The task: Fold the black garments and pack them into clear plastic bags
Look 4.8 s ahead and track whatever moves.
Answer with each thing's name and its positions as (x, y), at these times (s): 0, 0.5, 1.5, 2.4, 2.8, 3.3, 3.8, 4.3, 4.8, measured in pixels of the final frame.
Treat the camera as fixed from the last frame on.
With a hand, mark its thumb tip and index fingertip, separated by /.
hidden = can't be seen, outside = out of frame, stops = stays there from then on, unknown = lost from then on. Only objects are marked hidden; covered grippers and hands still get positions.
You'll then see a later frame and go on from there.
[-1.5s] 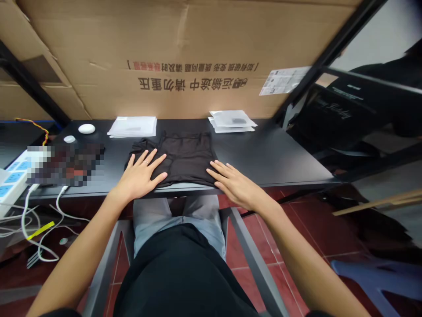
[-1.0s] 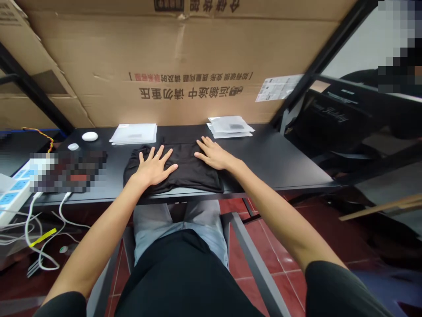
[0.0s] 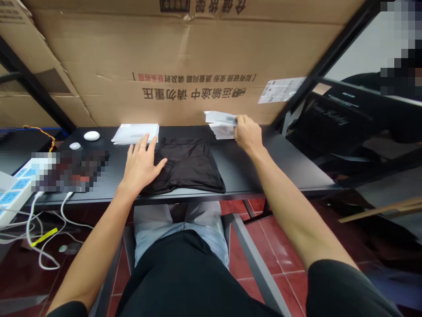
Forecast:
translucent plastic bag: (221, 118) (180, 151) (177, 155) (184, 154) (183, 156) (188, 153) (180, 154) (155, 127) (139, 133)
black garment: hidden hidden hidden hidden hidden (186, 158) (176, 163) (173, 167) (190, 162)
left hand: (165, 158)/(158, 134) (179, 160)/(188, 151) (205, 160)/(204, 161) (174, 162)/(172, 167) (165, 168)/(161, 163) (177, 152)/(174, 155) (169, 151)/(161, 164) (137, 128)/(132, 129) (134, 129)/(127, 122)
right hand: (236, 126)/(234, 122) (196, 159)/(187, 152) (211, 160)/(207, 166) (211, 163)/(209, 167) (210, 163)/(209, 168) (200, 164)/(193, 159) (188, 162)/(183, 162) (191, 170)/(176, 168) (204, 162)/(193, 157)

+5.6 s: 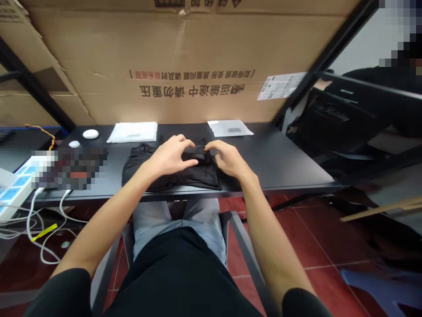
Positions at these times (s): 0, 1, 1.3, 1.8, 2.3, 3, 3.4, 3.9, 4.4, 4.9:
translucent plastic bag: (229, 128) (229, 128) (229, 128) (229, 128) (229, 128) (229, 128) (229, 128) (229, 128) (214, 112) (181, 151)
black garment: (196, 156) (188, 157) (192, 157) (166, 159) (149, 176) (174, 159) (174, 160) (185, 180) stops
left hand: (195, 158)/(193, 147) (165, 163)/(162, 147) (170, 151)/(170, 145) (133, 156)/(131, 147) (126, 168)/(127, 169) (161, 130)/(164, 129) (162, 160)/(160, 147) (161, 167)/(157, 150) (152, 155)/(147, 138) (177, 163)/(181, 163)
right hand: (217, 156)/(204, 153) (206, 164)/(204, 164) (204, 162)/(205, 164) (206, 153)/(206, 150) (214, 162)/(214, 162) (207, 126)/(206, 126) (185, 166)/(187, 149) (212, 147)/(210, 137) (230, 121)/(228, 117) (205, 163)/(194, 160)

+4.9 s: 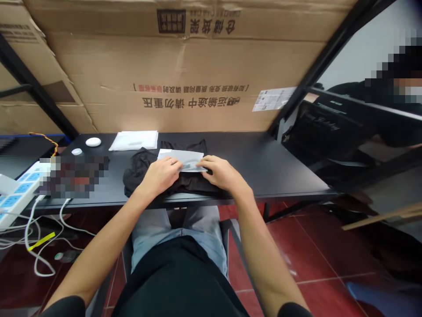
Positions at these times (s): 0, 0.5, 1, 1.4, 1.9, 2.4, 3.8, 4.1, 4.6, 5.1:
translucent plastic bag: (181, 159) (172, 159) (169, 160) (172, 160) (175, 161) (176, 161) (185, 157) (181, 160) (167, 134) (135, 137)
black garment: hidden hidden hidden hidden hidden hidden (178, 164) (175, 169) (164, 174) (189, 164)
left hand: (176, 170)/(180, 170) (197, 163)/(198, 165) (198, 165)/(196, 169) (190, 166)/(189, 170) (179, 167)/(176, 172) (171, 168)/(170, 172) (175, 151)/(174, 153) (169, 154)/(157, 164) (147, 134)/(141, 136) (121, 134)/(115, 133)
right hand: (204, 170)/(193, 167) (204, 165)/(203, 169) (204, 168)/(199, 172) (202, 168)/(198, 173) (199, 169)/(196, 174) (200, 169)/(197, 174) (186, 170)/(178, 170) (184, 169)/(181, 169) (184, 173)/(170, 172) (204, 162)/(193, 159)

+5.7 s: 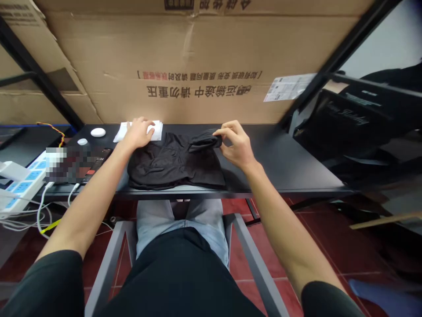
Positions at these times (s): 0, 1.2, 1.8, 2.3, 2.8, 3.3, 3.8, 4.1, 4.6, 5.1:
black garment: (204, 141) (210, 163) (208, 160) (205, 158) (200, 157) (196, 157) (191, 157) (188, 156) stops
left hand: (156, 130)/(158, 128) (210, 162)/(214, 160) (207, 154)/(210, 151) (200, 150)/(203, 147) (193, 150)/(196, 146) (184, 150)/(188, 145) (175, 152)/(179, 145) (170, 154)/(173, 147) (162, 158)/(163, 153) (176, 159)/(173, 151)
right hand: (220, 141)/(212, 138) (221, 162)/(217, 161) (212, 164)/(214, 161) stops

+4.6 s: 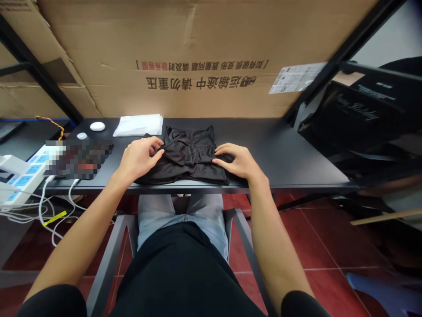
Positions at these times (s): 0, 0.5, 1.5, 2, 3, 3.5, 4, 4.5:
black garment: (186, 152) (188, 152) (182, 150) (173, 148) (172, 152) stops
left hand: (162, 152)/(163, 147) (176, 153)/(173, 145) (160, 132)/(161, 128) (137, 131)/(135, 126) (131, 148)/(126, 146) (143, 140)/(141, 137) (136, 139)/(138, 135) (130, 138)/(132, 133)
right hand: (212, 160)/(214, 157) (212, 160)/(214, 158) (212, 160)/(215, 158) (212, 160)/(214, 158) (214, 154)/(216, 149) (210, 144)/(211, 136) (214, 142)/(212, 136) (218, 141)/(216, 135)

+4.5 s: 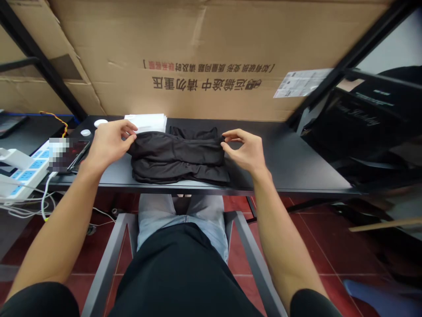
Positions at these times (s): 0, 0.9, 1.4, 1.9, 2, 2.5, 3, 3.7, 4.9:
black garment: (178, 151) (180, 163) (178, 164) (178, 164) (178, 164) (179, 165) (179, 165) (181, 160) (182, 156)
left hand: (135, 136)/(137, 132) (125, 160)/(130, 156) (127, 175)/(134, 173) (127, 176)/(133, 173) (130, 168)/(134, 164) (163, 150)/(168, 147) (163, 144)/(166, 146) (164, 130)/(166, 131) (167, 124)/(168, 124)
right hand: (223, 143)/(221, 137) (231, 164)/(230, 155) (229, 181)/(220, 174) (231, 188)/(220, 186) (234, 180)/(222, 176) (211, 159)/(209, 156) (215, 150)/(213, 151) (218, 136)/(216, 137) (216, 124)/(214, 126)

